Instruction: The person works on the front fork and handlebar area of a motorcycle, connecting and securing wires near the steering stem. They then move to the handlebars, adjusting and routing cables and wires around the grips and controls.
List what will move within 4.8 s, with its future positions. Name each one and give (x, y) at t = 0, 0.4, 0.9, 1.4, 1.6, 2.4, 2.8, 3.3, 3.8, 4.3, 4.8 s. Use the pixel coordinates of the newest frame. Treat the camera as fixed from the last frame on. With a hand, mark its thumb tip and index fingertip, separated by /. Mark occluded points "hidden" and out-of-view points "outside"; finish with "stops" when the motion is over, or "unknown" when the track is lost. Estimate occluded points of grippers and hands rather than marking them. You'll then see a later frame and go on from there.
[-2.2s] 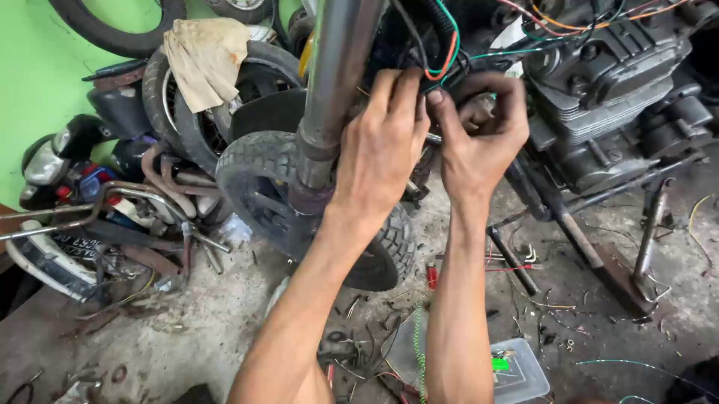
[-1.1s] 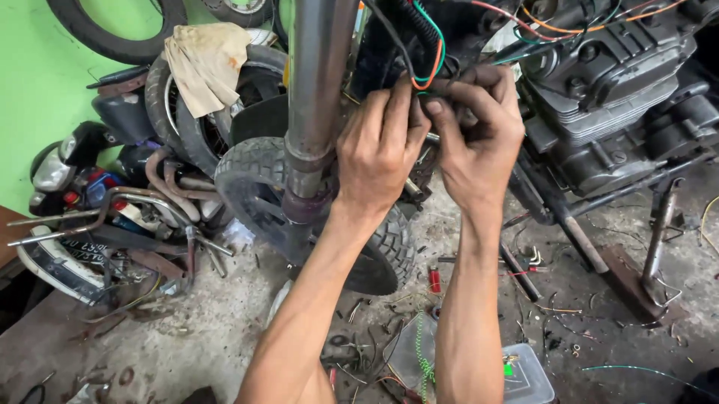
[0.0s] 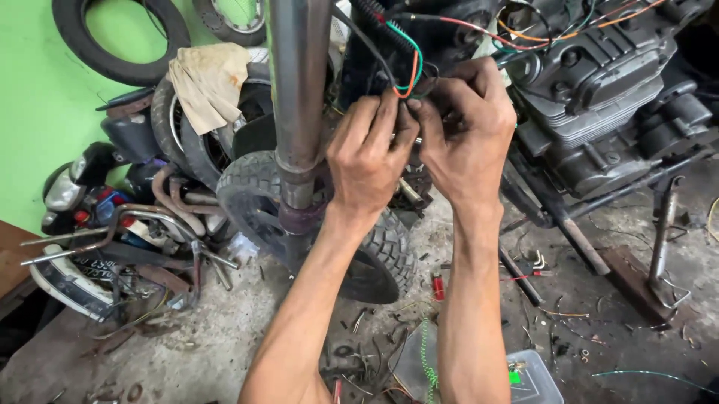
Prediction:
black wiring harness with green and orange wires: (409, 76) (409, 77) (406, 79) (405, 81) (405, 80) (408, 79) (402, 85) (407, 84) (406, 83) (404, 85) (400, 89)
long green wire: (511, 49) (511, 49) (511, 49) (511, 49) (511, 49) (492, 61) (481, 69) (473, 68) (491, 70) (490, 66) (485, 78)
left hand: (397, 104)/(396, 90) (403, 107)/(400, 87) (405, 111)/(398, 91) (407, 109)/(396, 96) (408, 112)/(396, 96) (396, 105)/(399, 89) (399, 106)/(393, 92) (402, 109)/(393, 90) (404, 109)/(401, 94) (401, 101)/(400, 98) (424, 134)/(404, 116)
right hand: (418, 89)/(421, 88) (421, 91)/(425, 92) (423, 98)/(430, 73) (434, 79)/(432, 77) (429, 70)/(426, 69) (426, 91)/(432, 86) (459, 87)/(466, 77) (435, 110)/(431, 93) (437, 84)/(435, 76) (469, 63)/(477, 70) (478, 87)/(476, 99)

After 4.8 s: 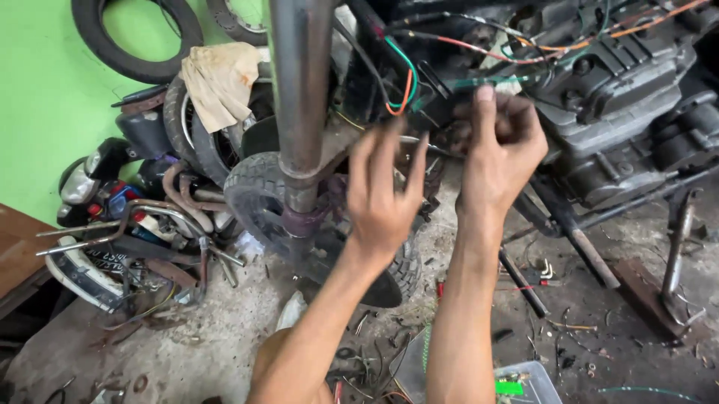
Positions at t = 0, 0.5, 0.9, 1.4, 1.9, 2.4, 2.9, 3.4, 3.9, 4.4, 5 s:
left hand: (427, 137)/(405, 119) (391, 163)/(392, 161) (378, 153)/(381, 145) (377, 152)/(385, 148) (382, 154)/(388, 148) (383, 166)/(379, 149) (376, 132)/(380, 123) (356, 138)/(363, 106) (307, 170)/(253, 138) (334, 161)/(287, 135) (317, 172)/(286, 137)
right hand: (483, 91)/(481, 103) (392, 124)/(399, 126) (395, 127)/(402, 126) (393, 126)/(406, 128) (381, 127)/(393, 132) (385, 133)/(394, 131) (421, 108)/(432, 113) (390, 130)/(412, 94) (357, 133)/(403, 109) (357, 121)/(404, 110) (367, 121)/(383, 124)

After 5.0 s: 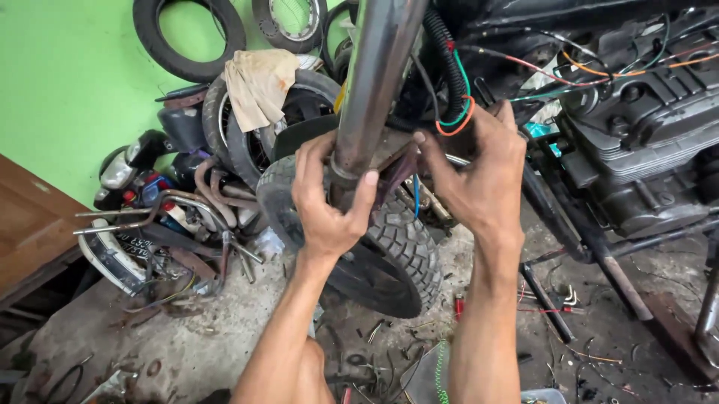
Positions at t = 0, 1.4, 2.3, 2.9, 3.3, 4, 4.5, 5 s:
long green wire: (532, 97) (532, 97) (532, 97) (537, 88) (549, 82) (549, 77) (553, 103) (593, 94)
left hand: (371, 174)/(342, 140) (436, 134)/(438, 119) (438, 117)/(433, 105) (445, 118)/(438, 108) (448, 123)/(445, 107) (466, 111)/(441, 94) (461, 116)/(442, 107) (456, 118)/(443, 103)
right hand: (420, 131)/(436, 134) (472, 120)/(476, 116) (506, 108)/(525, 107) (526, 94)/(524, 97) (533, 86)/(526, 92) (512, 70)/(498, 88) (504, 118)/(484, 106) (503, 102)/(492, 97)

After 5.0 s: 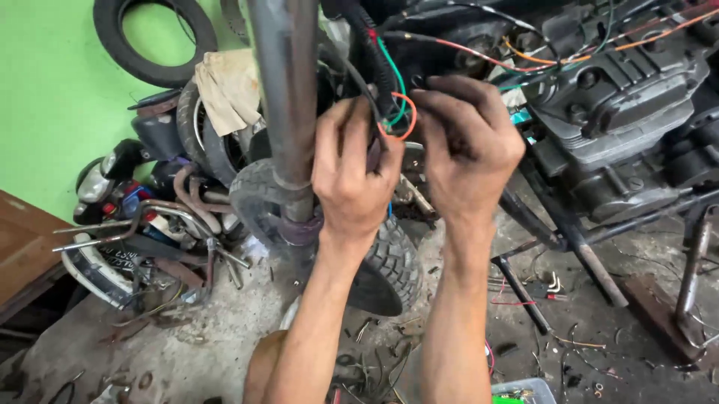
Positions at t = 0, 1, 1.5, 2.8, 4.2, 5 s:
black wiring harness with green and orange wires: (394, 110) (406, 103) (405, 105) (413, 104) (399, 101) (404, 100)
long green wire: (508, 88) (498, 88) (498, 88) (438, 98) hidden hidden
left hand: (383, 118)/(369, 103) (386, 114)/(378, 99) (385, 120)/(375, 100) (387, 122)/(376, 99) (409, 139)/(359, 82) (367, 157)/(327, 116)
right hand: (429, 98)/(417, 94) (413, 103)/(412, 103) (412, 104)/(412, 97) (435, 145)/(425, 91) (395, 83)/(394, 62) (418, 91)/(434, 118)

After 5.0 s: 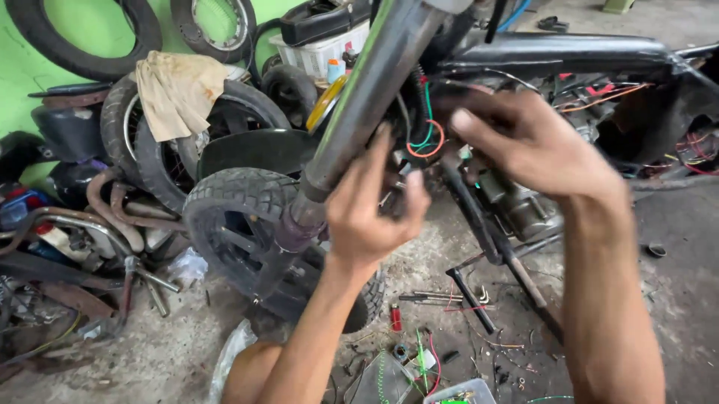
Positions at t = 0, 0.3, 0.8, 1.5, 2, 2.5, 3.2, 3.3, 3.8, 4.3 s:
motorcycle front fork and handlebar assembly: (337, 151) (349, 143) (380, 153) (395, 142) (395, 142) (407, 150) outside outside outside outside
left hand: (408, 172)/(385, 134) (370, 163)/(376, 145) (479, 230)/(474, 219) outside/(623, 317) (444, 202)/(413, 154) (403, 128)/(375, 125) (443, 46)/(404, 51) (431, 19)/(426, 16) outside outside
right hand: (452, 126)/(455, 148) (558, 155)/(574, 167) (625, 168)/(664, 171) (602, 185)/(608, 181) (546, 163)/(527, 146) (467, 193)/(475, 181) outside outside outside unknown

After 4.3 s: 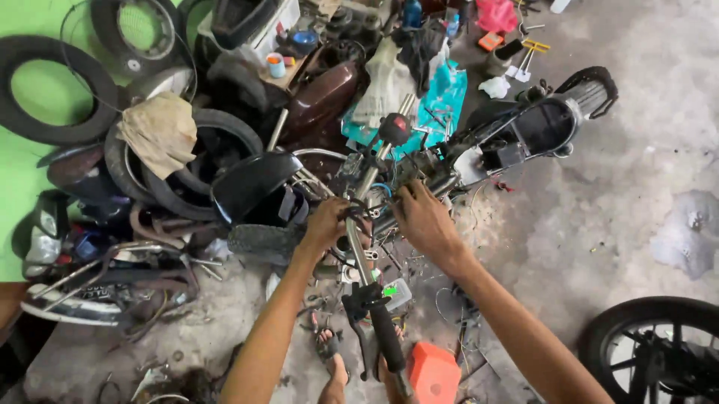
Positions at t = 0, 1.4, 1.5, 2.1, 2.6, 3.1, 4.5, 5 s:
motorcycle front fork and handlebar assembly: (355, 241) (357, 254) (357, 252) (361, 257) (362, 256) (360, 258) stops
left hand: (359, 222)/(353, 202) (373, 231)/(370, 236) (378, 231)/(374, 236) (370, 224)/(368, 231) (384, 232)/(376, 240) (380, 238)/(377, 244) (377, 239)/(372, 242) (371, 239)/(367, 238)
right hand: (392, 208)/(399, 201) (405, 226)/(417, 238) (397, 228)/(417, 245) (419, 235)/(415, 230) (415, 233)/(420, 234) (410, 228)/(412, 229) (402, 222)/(410, 212) (395, 213)/(409, 230)

